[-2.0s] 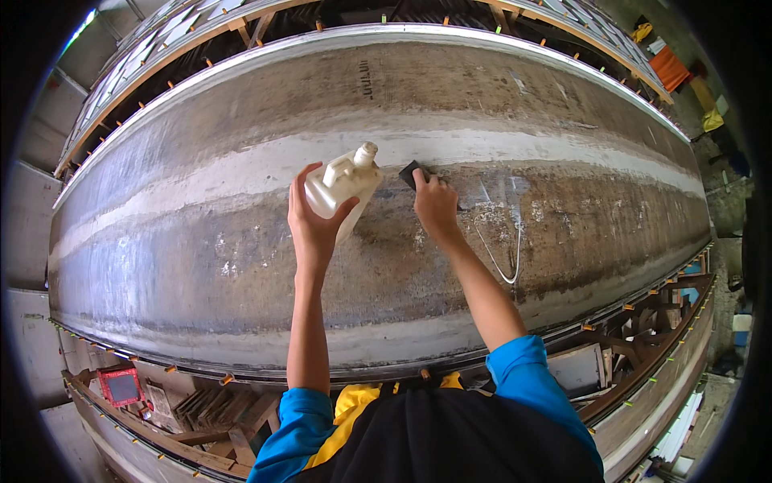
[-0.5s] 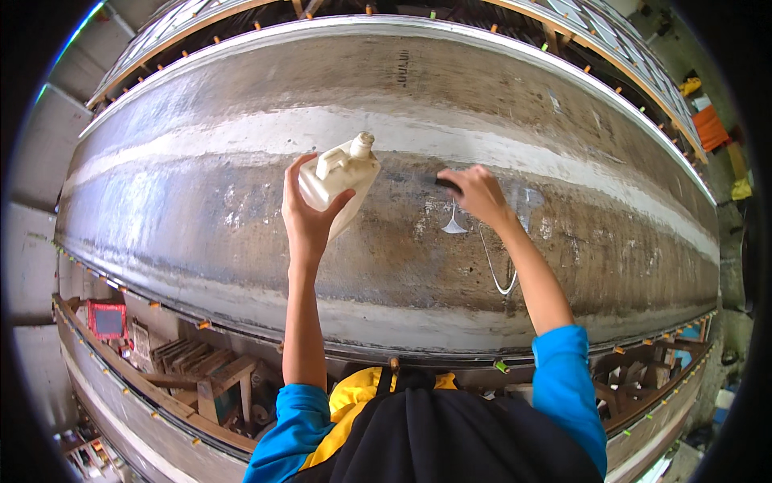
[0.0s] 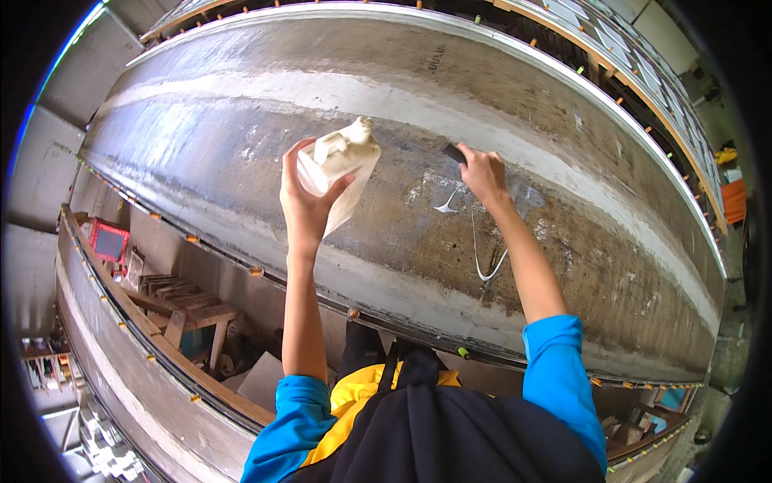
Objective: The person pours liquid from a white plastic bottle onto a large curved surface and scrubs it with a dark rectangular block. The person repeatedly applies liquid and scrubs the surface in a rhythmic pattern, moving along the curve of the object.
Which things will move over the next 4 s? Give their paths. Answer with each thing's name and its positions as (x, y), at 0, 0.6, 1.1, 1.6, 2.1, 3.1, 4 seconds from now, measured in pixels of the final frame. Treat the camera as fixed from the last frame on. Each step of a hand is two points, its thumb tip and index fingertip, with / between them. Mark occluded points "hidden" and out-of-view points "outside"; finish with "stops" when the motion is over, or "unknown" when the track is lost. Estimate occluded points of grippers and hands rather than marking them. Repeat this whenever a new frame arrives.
white plastic bottle: (339, 167) (332, 184) (330, 172) (366, 207) (414, 239) (332, 252) (337, 281)
dark rectangular scraper block: (455, 153) (426, 157) (447, 177) (485, 171) (497, 174) (395, 239) (450, 253)
left hand: (354, 177)/(312, 141) (347, 195)/(307, 158) (343, 185)/(307, 149) (384, 215)/(333, 191) (430, 247)/(375, 226) (353, 259)/(291, 260) (363, 284)/(293, 290)
right hand: (459, 164)/(455, 153) (436, 163)/(427, 152) (452, 184)/(441, 174) (493, 179)/(486, 171) (509, 179)/(504, 171) (410, 231)/(397, 229) (460, 245)/(446, 242)

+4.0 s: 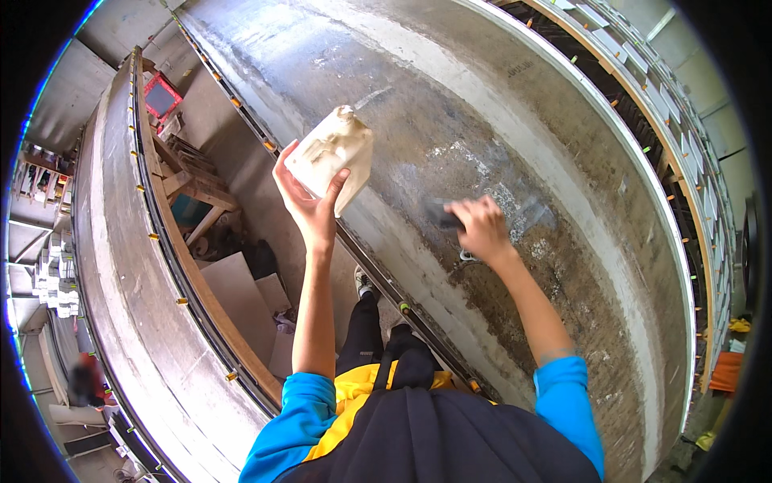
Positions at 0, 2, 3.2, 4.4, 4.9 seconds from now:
white plastic bottle: (332, 156) (370, 185) (396, 127) (435, 96) (426, 93)
dark rectangular scraper block: (449, 220) (502, 316) (535, 251) (569, 226) (532, 225)
left hand: (351, 169)/(292, 144) (388, 198)/(325, 164) (406, 143)/(359, 93) (434, 110)/(422, 67) (427, 106)/(404, 62)
right hand: (461, 219)/(450, 207) (516, 304)/(513, 302) (536, 266)/(544, 257) (560, 233)/(570, 228) (527, 210)/(554, 208)

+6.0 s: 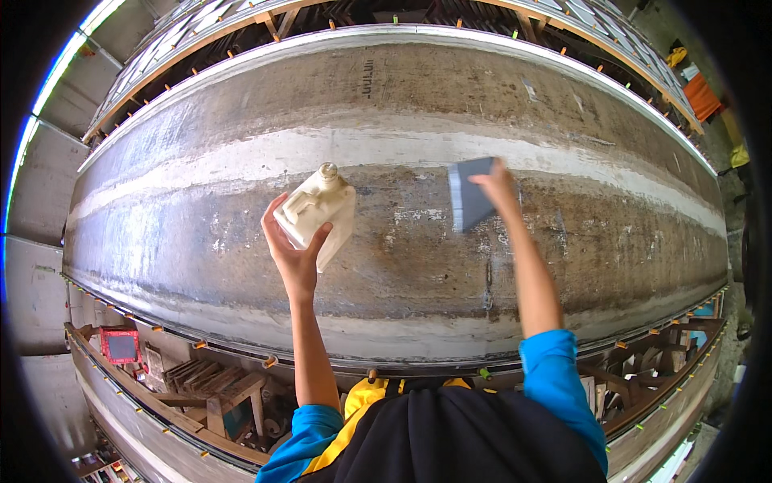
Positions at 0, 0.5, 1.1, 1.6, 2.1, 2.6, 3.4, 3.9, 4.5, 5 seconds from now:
white plastic bottle: (317, 211) (341, 201) (348, 216) (390, 248) (458, 285) (461, 272) (450, 210) (473, 203) (498, 199) (528, 159)
dark rectangular scraper block: (474, 193) (411, 190) (537, 210) (538, 239) (547, 264) (571, 246) (523, 269) (525, 237) (534, 198) (634, 258)
left hand: (336, 223)/(288, 195) (353, 212)/(305, 190) (360, 222)/(311, 202) (407, 251)/(346, 240) (471, 286)/(414, 285) (476, 274)/(420, 269) (467, 219)/(412, 201) (486, 212)/(439, 188) (510, 211)/(499, 170) (548, 180)/(567, 172)
right hand: (477, 180)/(504, 161) (408, 176)/(429, 153) (530, 198)/(555, 185) (539, 228)/(551, 210) (548, 256)/(558, 233) (567, 236)/(569, 218) (529, 256)/(535, 239) (533, 223)/(539, 204) (541, 189)/(559, 171) (644, 253)/(650, 249)

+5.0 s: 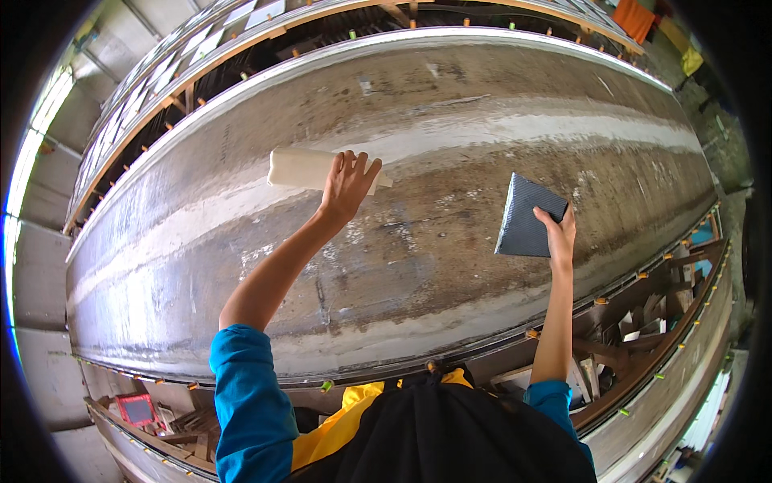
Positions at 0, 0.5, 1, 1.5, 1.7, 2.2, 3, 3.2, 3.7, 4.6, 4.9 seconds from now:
white plastic bottle: (321, 170) (431, 136) (333, 178) (282, 198) (270, 199) (256, 201) (259, 211) (273, 203) (272, 207) (274, 207) (287, 213)
dark rectangular scraper block: (528, 219) (569, 232) (505, 173) (410, 162) (439, 153) (373, 169) (402, 265) (390, 193) (385, 199) (463, 214) (466, 155)
left hand: (360, 178)/(376, 160) (458, 152)/(481, 137) (376, 174)/(378, 138) (300, 206)/(275, 173) (286, 207)/(258, 175) (269, 211)/(240, 182) (275, 220)/(245, 191) (286, 216)/(255, 185) (285, 221)/(251, 193) (285, 223)/(253, 194) (299, 228)/(264, 196)
right hand: (536, 208)/(553, 198) (577, 223)/(585, 219) (513, 173)/(521, 148) (426, 177)/(425, 159) (443, 166)/(445, 150) (376, 180)/(377, 166) (410, 259)/(400, 251) (397, 207)/(395, 199) (391, 224)/(384, 207) (453, 194)/(470, 178) (469, 164)/(477, 152)

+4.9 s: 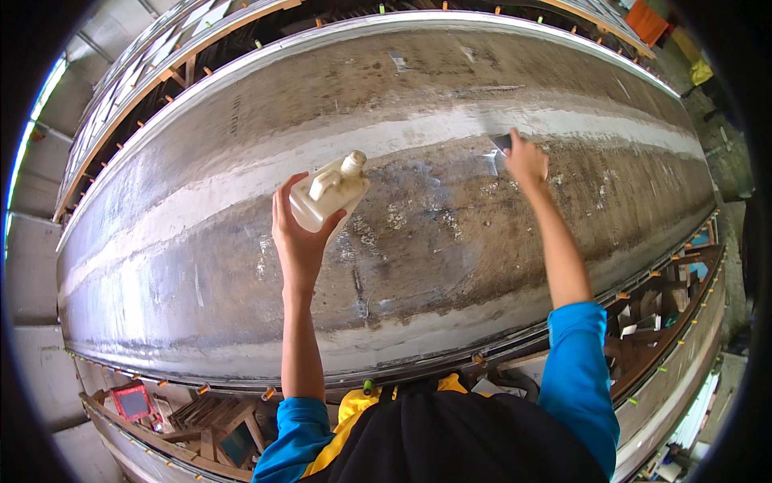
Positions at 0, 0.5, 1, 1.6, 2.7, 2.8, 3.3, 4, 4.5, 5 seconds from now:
white plastic bottle: (329, 194) (360, 199) (358, 226) (337, 268) (303, 349) (316, 351) (415, 345) (460, 323) (433, 289) (501, 189)
dark rectangular scraper block: (502, 142) (456, 141) (416, 154) (405, 233) (409, 302) (463, 291) (442, 221) (535, 271) (579, 200) (607, 192)
left hand: (343, 213)/(302, 174) (376, 217)/(327, 189) (377, 241)/(323, 224) (359, 273)/(302, 272) (327, 344)/(271, 359) (342, 345)/(285, 363) (434, 338)/(383, 375) (471, 311)/(449, 317) (472, 280)/(486, 256) (528, 200)/(546, 180)
right hand: (505, 152)/(512, 140) (461, 160)/(459, 152) (425, 155)/(412, 151) (424, 231)/(414, 231) (430, 291)/(414, 296) (478, 297)/(465, 304) (457, 220)/(450, 221) (541, 268)/(539, 272) (584, 204)/(588, 193) (612, 195)/(615, 189)

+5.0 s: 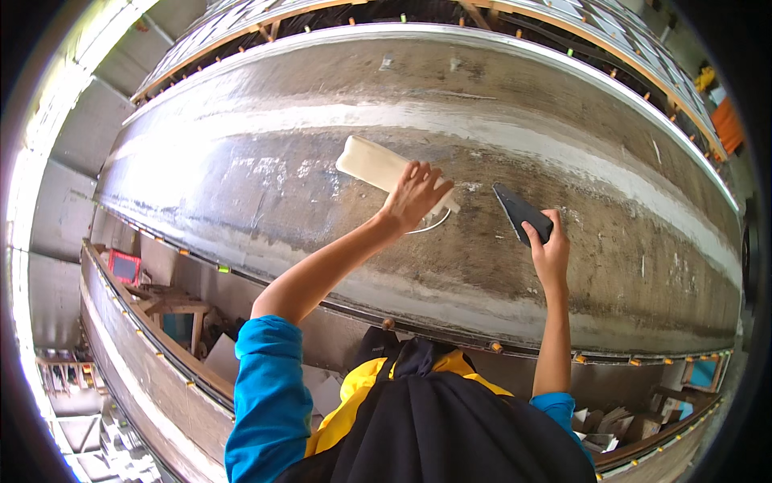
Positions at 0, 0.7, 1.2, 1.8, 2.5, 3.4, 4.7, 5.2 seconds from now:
white plastic bottle: (386, 170) (320, 148) (270, 145) (267, 150) (274, 163) (269, 167) (279, 167) (308, 178)
dark rectangular scraper block: (522, 215) (471, 152) (443, 157) (393, 193) (391, 168) (401, 226) (382, 211) (413, 298)
left hand: (424, 195)/(449, 180) (333, 159)/(320, 121) (275, 160)/(259, 129) (264, 158)/(257, 140) (275, 172)/(261, 153) (268, 179)/(261, 152) (279, 187)/(272, 148) (317, 215)/(332, 220)
right hand: (527, 221)/(540, 218) (469, 160)/(480, 149) (442, 170)/(450, 158) (384, 187)/(405, 162) (393, 177)/(392, 175) (391, 226)/(392, 224) (377, 233)/(383, 226) (412, 293)/(446, 309)

